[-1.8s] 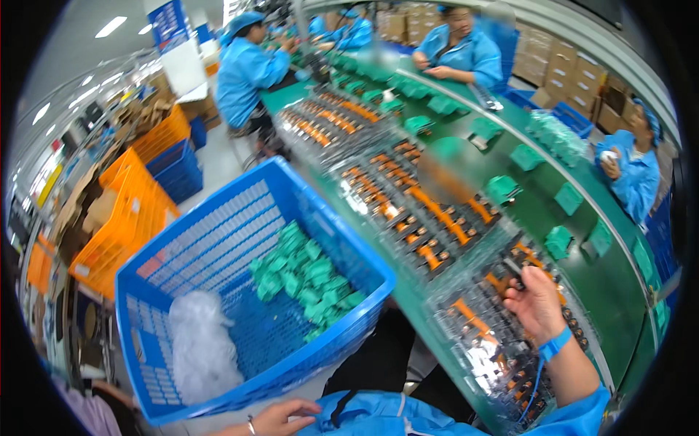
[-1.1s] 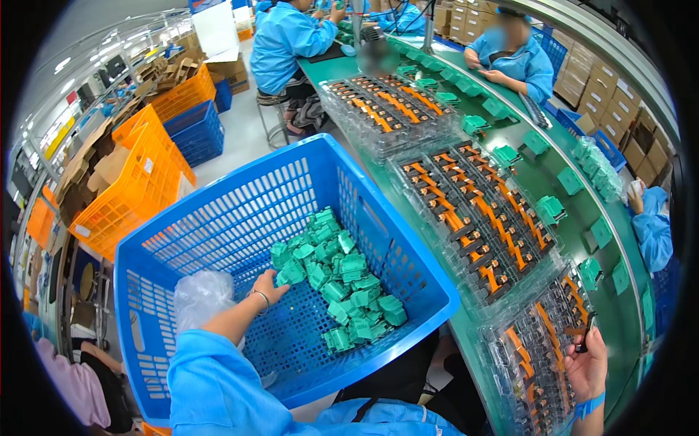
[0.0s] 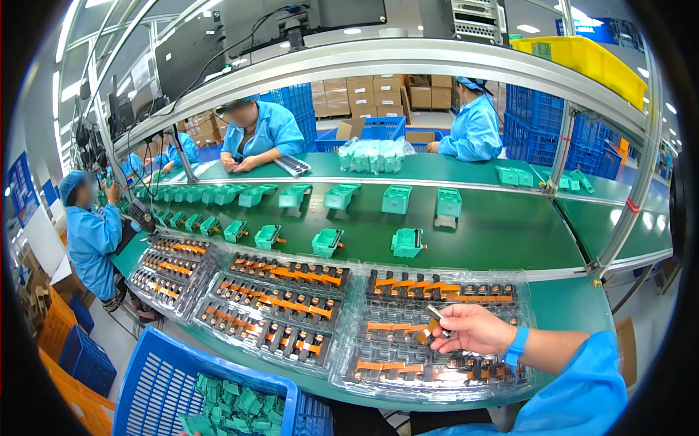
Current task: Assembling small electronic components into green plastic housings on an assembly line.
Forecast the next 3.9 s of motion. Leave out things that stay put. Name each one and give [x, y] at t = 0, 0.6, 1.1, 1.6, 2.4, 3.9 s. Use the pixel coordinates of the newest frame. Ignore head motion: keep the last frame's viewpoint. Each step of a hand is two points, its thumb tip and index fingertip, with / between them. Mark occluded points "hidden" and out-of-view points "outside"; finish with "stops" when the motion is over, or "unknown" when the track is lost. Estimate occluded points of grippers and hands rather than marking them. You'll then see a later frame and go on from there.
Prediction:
green plastic housing: [197, 425] [379, 343] [399, 340] [386, 336] [386, 340] [396, 347]
black component with orange ribbon: [436, 317] [419, 300] [416, 302] [434, 291] [414, 318] [418, 331]
left hand: [198, 430]/[182, 429] [371, 371]/[381, 346] [403, 366]/[393, 330] [383, 353]/[374, 341] [393, 360]/[380, 349] [402, 370]/[385, 358]
right hand: [446, 319]/[438, 321] [427, 301]/[420, 306] [417, 318]/[412, 302] [433, 298]/[426, 292] [422, 328]/[422, 315] [422, 339]/[401, 319]

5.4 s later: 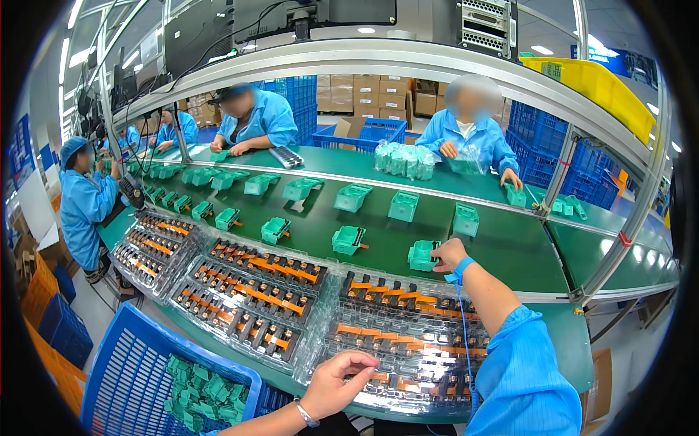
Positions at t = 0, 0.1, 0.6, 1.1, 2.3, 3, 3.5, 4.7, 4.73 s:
green plastic housing: [423, 256] [422, 255] [397, 254] stops
black component with orange ribbon: [436, 254] [435, 253] [410, 252] stops
green plastic housing: hidden hidden hidden hidden [191, 420] [160, 388] [370, 343] [357, 333] [357, 333]
black component with orange ribbon: hidden hidden [421, 293] [413, 296] [466, 284] [428, 294] [396, 302] [404, 312] [403, 315]
left hand: [370, 372]/[371, 363] [371, 373]/[372, 365] [375, 374]/[377, 368] [370, 383]/[374, 375] [204, 425]/[189, 421] [178, 404]/[161, 393] [361, 371]/[364, 359] [352, 357]/[339, 344] [351, 357]/[338, 344]
right hand: [430, 253]/[436, 252] [430, 252]/[436, 252] [419, 291]/[419, 287] [411, 312]/[409, 303] [470, 286]/[469, 284] [430, 299]/[430, 285] [393, 319]/[393, 288] [413, 313]/[411, 301] [412, 318]/[410, 307]

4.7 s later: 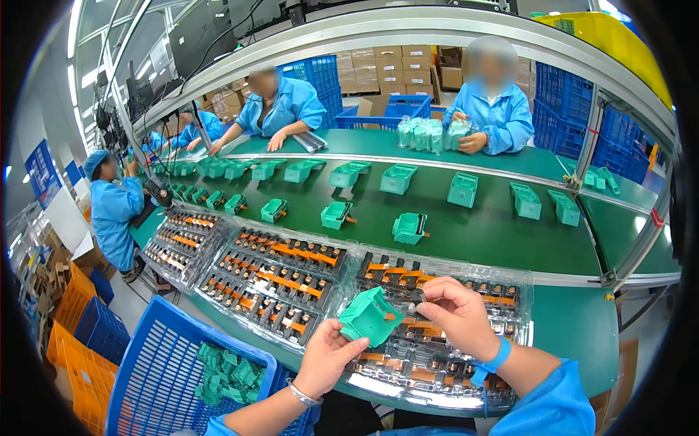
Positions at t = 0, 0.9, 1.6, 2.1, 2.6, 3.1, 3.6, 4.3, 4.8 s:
green plastic housing: [370, 317] [380, 328] [395, 302] [460, 229] [434, 237] stops
black component with orange ribbon: [415, 299] [402, 318] [419, 295] [473, 226] [448, 233] stops
black component with orange ribbon: hidden hidden hidden hidden hidden [408, 276] [411, 272] [429, 269] [429, 262]
left hand: [363, 342]/[352, 328] [377, 352]/[364, 332] [350, 350]/[333, 319] unknown
right hand: [425, 302]/[423, 290] [405, 322]/[406, 312] [420, 300]/[426, 293] [469, 223]/[476, 227] [458, 222]/[460, 215] [415, 288]/[415, 279] [419, 278]/[418, 272] [437, 269]/[442, 266] [436, 267]/[436, 254]

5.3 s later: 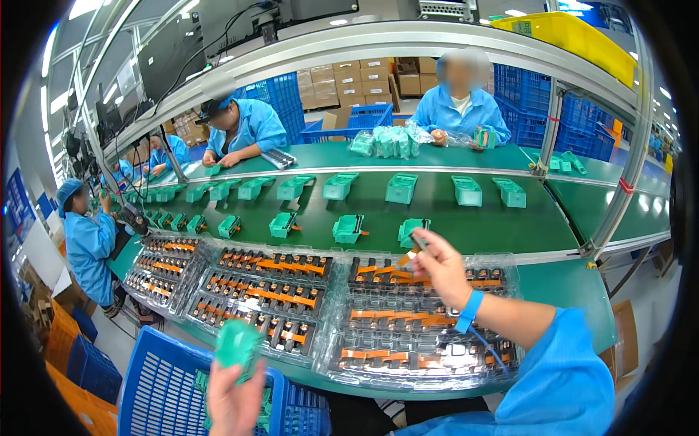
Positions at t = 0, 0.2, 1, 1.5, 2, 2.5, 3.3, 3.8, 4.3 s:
green plastic housing: [237, 348] [340, 306] [370, 309] [367, 312] [371, 315] [378, 320] [391, 311] [439, 271] [458, 225]
black component with orange ribbon: [418, 242] [389, 287] [421, 249] [405, 284] [396, 296] [397, 308] [407, 299] [423, 273] [469, 220]
left hand: [238, 364]/[234, 338] [354, 326]/[317, 304] [364, 332]/[358, 321] [369, 335]/[354, 323] [375, 339]/[360, 326] [381, 346]/[366, 331] [382, 344]/[368, 320] [381, 339]/[376, 325] [385, 339]/[381, 326]
right hand: [422, 256]/[417, 235] [399, 283]/[383, 274] [423, 262]/[415, 249] [411, 297]/[410, 287] [401, 305]/[400, 296] [399, 316]/[400, 305] [403, 304]/[401, 295] [428, 273]/[413, 271] [465, 221]/[471, 222]

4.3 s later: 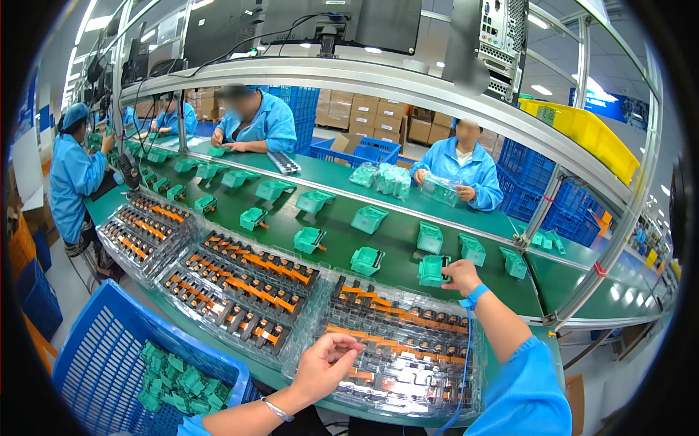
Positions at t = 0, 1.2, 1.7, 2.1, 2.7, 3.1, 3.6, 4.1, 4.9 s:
green plastic housing: [434, 270] [389, 266] stops
black component with orange ribbon: [447, 268] [399, 264] stops
green plastic housing: hidden hidden [154, 406] hidden hidden hidden [175, 346] [336, 320] [347, 330]
black component with orange ribbon: hidden [358, 302] [394, 285] [385, 284] [388, 283] [393, 282] [397, 281] [407, 279] [387, 306]
left hand: [354, 356]/[353, 343] [158, 410]/[154, 408] [158, 416]/[153, 421] [154, 370]/[156, 370] [156, 375]/[154, 372] [147, 407]/[143, 404] [174, 358]/[175, 337] [333, 334]/[318, 314] [343, 348]/[325, 318]
right hand: [442, 268]/[447, 270] [375, 311]/[375, 300] [403, 284]/[405, 281] [393, 292]/[395, 286] [394, 291]/[395, 286] [400, 288]/[401, 286] [396, 284]/[395, 284] [393, 286]/[394, 280] [375, 323]/[380, 317]

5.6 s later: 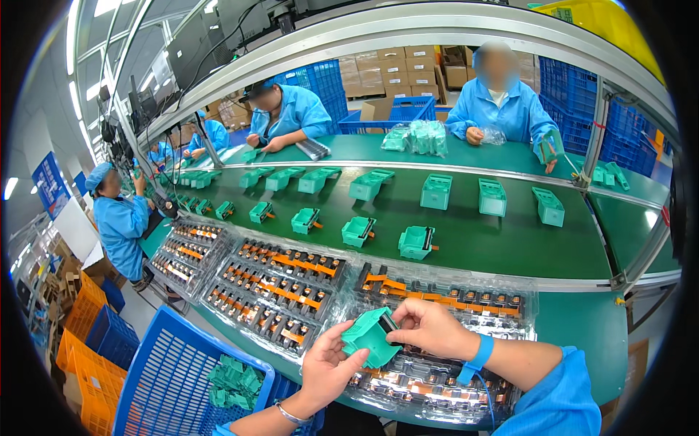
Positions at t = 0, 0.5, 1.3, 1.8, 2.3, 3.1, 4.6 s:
green plastic housing: [370, 338] [374, 338] [476, 243] [455, 251] stops
black component with orange ribbon: [389, 325] [393, 325] [493, 237] [469, 231] [447, 225] stops
green plastic housing: hidden hidden hidden hidden hidden [222, 398] [347, 342]
black component with orange ribbon: hidden hidden hidden hidden [386, 281] [415, 256] [409, 273]
left hand: [366, 354]/[352, 323] [369, 356]/[355, 325] [369, 349]/[364, 329] [371, 351]/[370, 334] [203, 366]/[201, 359] [224, 408]/[212, 397] [341, 357]/[337, 320]
right hand: [389, 339]/[395, 325] [391, 338]/[397, 325] [487, 240]/[494, 237] [453, 242]/[454, 236] [390, 293]/[391, 280] [411, 263]/[418, 239] [413, 276]/[408, 268]

